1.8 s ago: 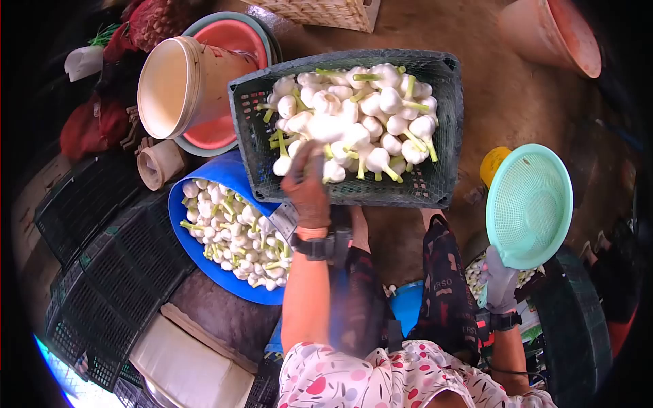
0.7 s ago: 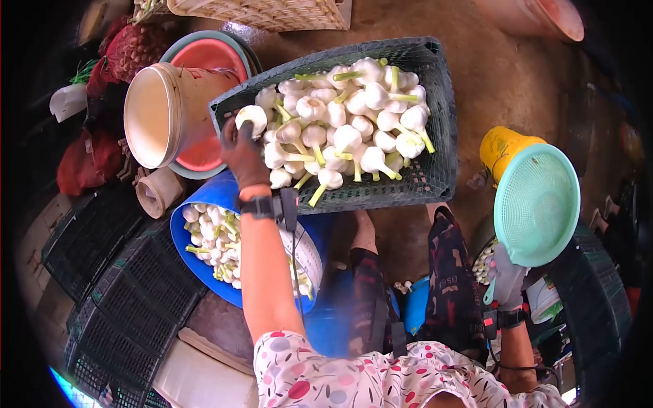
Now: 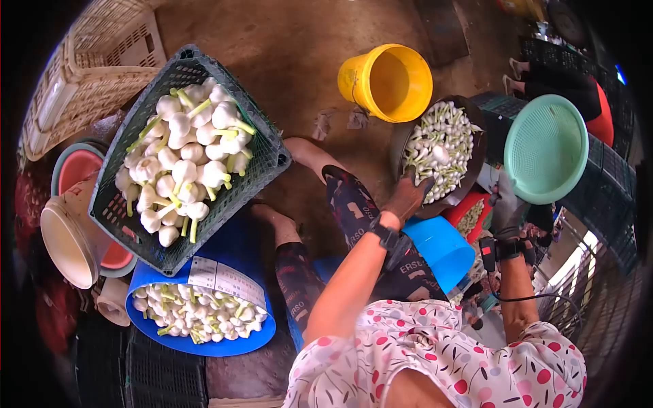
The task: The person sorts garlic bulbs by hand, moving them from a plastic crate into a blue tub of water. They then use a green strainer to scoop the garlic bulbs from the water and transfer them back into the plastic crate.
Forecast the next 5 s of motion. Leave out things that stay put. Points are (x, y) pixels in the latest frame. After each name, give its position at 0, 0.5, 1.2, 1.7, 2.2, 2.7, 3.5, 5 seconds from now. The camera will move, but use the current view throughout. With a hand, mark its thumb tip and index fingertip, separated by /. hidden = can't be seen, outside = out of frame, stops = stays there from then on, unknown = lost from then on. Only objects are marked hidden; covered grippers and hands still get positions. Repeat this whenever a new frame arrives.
green plastic strainer: (546, 149) (443, 124) (418, 100) (413, 91) (408, 94) (388, 92) (308, 143) (189, 299)
left hand: (424, 183)/(417, 167) (221, 189)/(209, 172) (188, 176)/(180, 178) (140, 141)/(134, 137) (153, 137)/(154, 138) (187, 133)/(181, 117) (154, 278)/(141, 278) (207, 321)/(204, 309)
right hand: (501, 174)/(497, 177) (424, 184)/(415, 179) (401, 176)/(402, 173) (398, 164)/(399, 161) (397, 160)/(396, 159) (382, 171)/(385, 169) (343, 239)/(347, 239) (222, 304)/(226, 302)

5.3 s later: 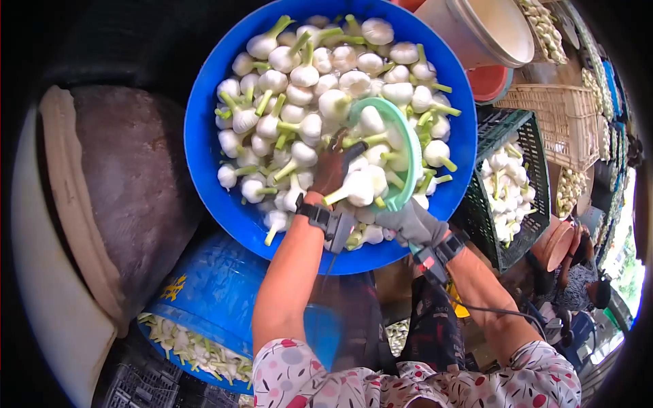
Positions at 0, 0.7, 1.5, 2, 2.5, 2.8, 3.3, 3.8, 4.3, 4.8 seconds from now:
green plastic strainer: (388, 151) (549, 215) (487, 193) (366, 158) (380, 158) (371, 153) (501, 193) (552, 205) (486, 168) (332, 56)
scoop of garlic bulbs: (369, 158) (555, 225) hidden hidden hidden hidden hidden hidden hidden hidden
scoop of garlic bulbs: hidden hidden hidden (330, 174) (345, 166) (356, 180) (522, 209) (542, 190) hidden hidden
left hand: (358, 156)/(351, 133) (555, 221)/(555, 202) (303, 198)/(286, 191) (279, 185)/(270, 183) (330, 188)/(320, 161) (331, 173)/(313, 151) (515, 196)/(513, 175) (492, 195)/(488, 187) (323, 212)/(312, 208) (337, 210)/(305, 196)
right hand: (382, 221)/(378, 213) (530, 280)/(527, 274) (494, 287)/(496, 289) (376, 229)/(377, 228) (374, 228)/(373, 232) (391, 254)/(392, 252) (494, 287)/(498, 287) (539, 251)/(536, 253) (498, 242)/(500, 230) (408, 194)/(408, 163)

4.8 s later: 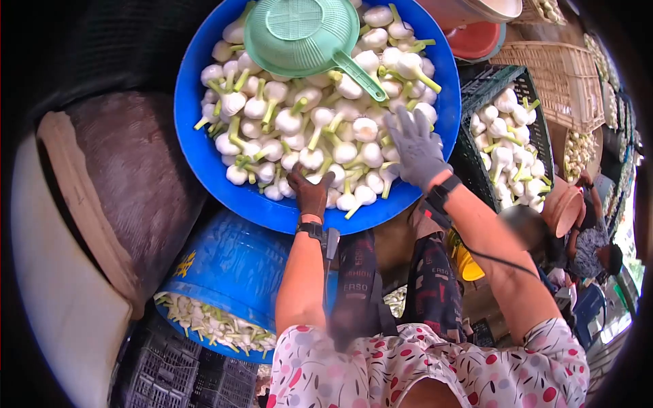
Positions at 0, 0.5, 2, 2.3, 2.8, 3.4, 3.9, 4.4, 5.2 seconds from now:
white garlic bulb with stem: hidden (414, 128) (543, 203) hidden hidden hidden hidden hidden hidden
left hand: (329, 174)/(296, 163) (332, 149)/(322, 150) (460, 171)/(461, 156) (343, 198)/(323, 182) (354, 178)/(339, 155) (368, 162)/(350, 147) (371, 134)/(355, 134) (337, 183)/(330, 173) (506, 151)/(499, 139)
right hand: (392, 153)/(389, 122) (403, 165)/(398, 141) (539, 202)/(551, 199) (514, 184)/(520, 165) (387, 144)/(385, 136) (530, 158)/(546, 151) (465, 181)/(464, 168) (389, 132)/(395, 135) (530, 203)/(538, 192)

